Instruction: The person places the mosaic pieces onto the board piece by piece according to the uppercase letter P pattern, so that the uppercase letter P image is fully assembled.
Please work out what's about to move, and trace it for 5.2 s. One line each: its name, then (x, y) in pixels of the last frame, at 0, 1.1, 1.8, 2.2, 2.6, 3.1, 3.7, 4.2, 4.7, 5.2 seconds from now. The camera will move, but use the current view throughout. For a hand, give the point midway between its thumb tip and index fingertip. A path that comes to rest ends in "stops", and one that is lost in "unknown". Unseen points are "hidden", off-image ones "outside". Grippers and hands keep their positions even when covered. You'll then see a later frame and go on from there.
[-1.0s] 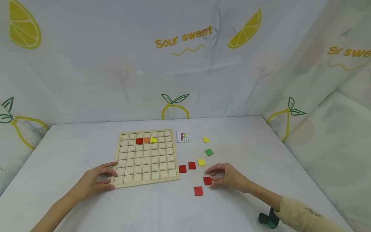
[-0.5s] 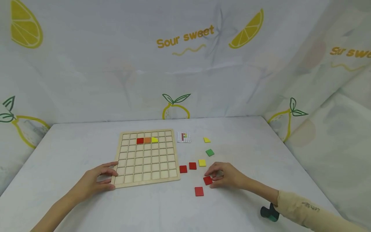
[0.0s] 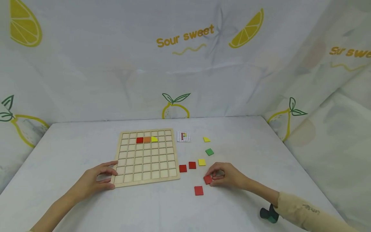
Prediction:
red square tile: (208, 180) (208, 166) (202, 157) (194, 149) (181, 146) (168, 144) (151, 144) (145, 145) (142, 146) (141, 146)
right hand: (212, 180) (214, 166) (208, 157) (199, 149) (187, 145) (174, 144) (157, 144) (149, 145) stops

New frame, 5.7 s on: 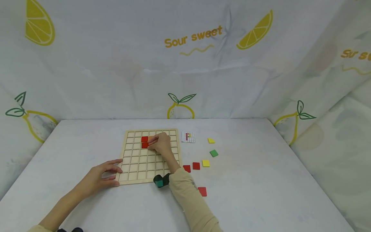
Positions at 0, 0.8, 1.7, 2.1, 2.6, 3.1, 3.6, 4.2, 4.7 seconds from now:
red square tile: (203, 191) (203, 191) (203, 191) (203, 191) (203, 191) (203, 191) (203, 191) (201, 189) (202, 183)
right hand: (152, 145) (155, 143) (198, 158) (209, 172) (208, 185) (205, 191) (207, 193) (207, 190) (208, 182)

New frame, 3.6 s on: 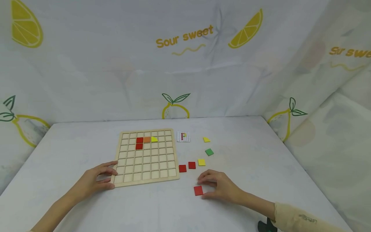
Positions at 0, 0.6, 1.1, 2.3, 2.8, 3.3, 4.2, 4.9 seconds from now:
red square tile: (198, 190) (197, 188) (197, 182) (175, 160) (158, 157) (149, 153) (140, 153) (138, 152)
right hand: (202, 191) (202, 189) (204, 181) (181, 160) (165, 157) (155, 153) (147, 152) (147, 151)

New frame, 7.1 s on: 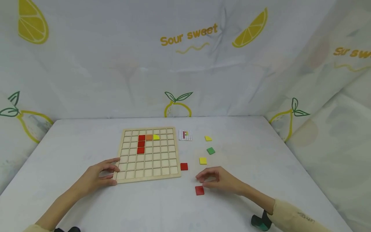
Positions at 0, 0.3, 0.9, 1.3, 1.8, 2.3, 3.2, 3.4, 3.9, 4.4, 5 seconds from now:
red square tile: (199, 190) (200, 190) (200, 190) (200, 189) (206, 186) (207, 180) (184, 162) (176, 160) (158, 156) (147, 155) (144, 156)
right hand: (203, 183) (210, 192) (205, 192) (206, 191) (212, 185) (212, 179) (191, 163) (182, 160) (165, 155) (154, 155) (149, 157)

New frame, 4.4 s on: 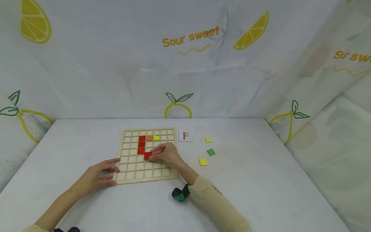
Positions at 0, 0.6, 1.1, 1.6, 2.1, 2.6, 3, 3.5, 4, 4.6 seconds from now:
red square tile: (148, 155) (144, 157) (143, 158) stops
red square tile: (185, 167) (185, 167) (185, 167) (185, 167) (185, 167) (185, 167) (185, 167) (185, 176) (185, 187) (186, 186)
right hand: (154, 156) (150, 157) (149, 158) (148, 158) (151, 156) (180, 149) (185, 158) (185, 167) (190, 179) (195, 188)

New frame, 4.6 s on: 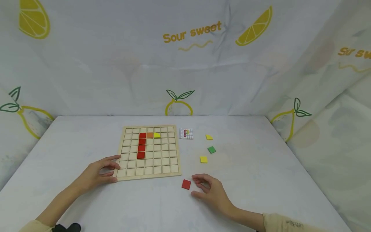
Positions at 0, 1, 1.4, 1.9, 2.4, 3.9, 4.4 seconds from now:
red square tile: (186, 184) (185, 186) (185, 186) (185, 185) (186, 182) (192, 170) (185, 166)
right hand: (195, 186) (190, 186) (190, 186) (190, 186) (191, 183) (197, 170) (191, 166)

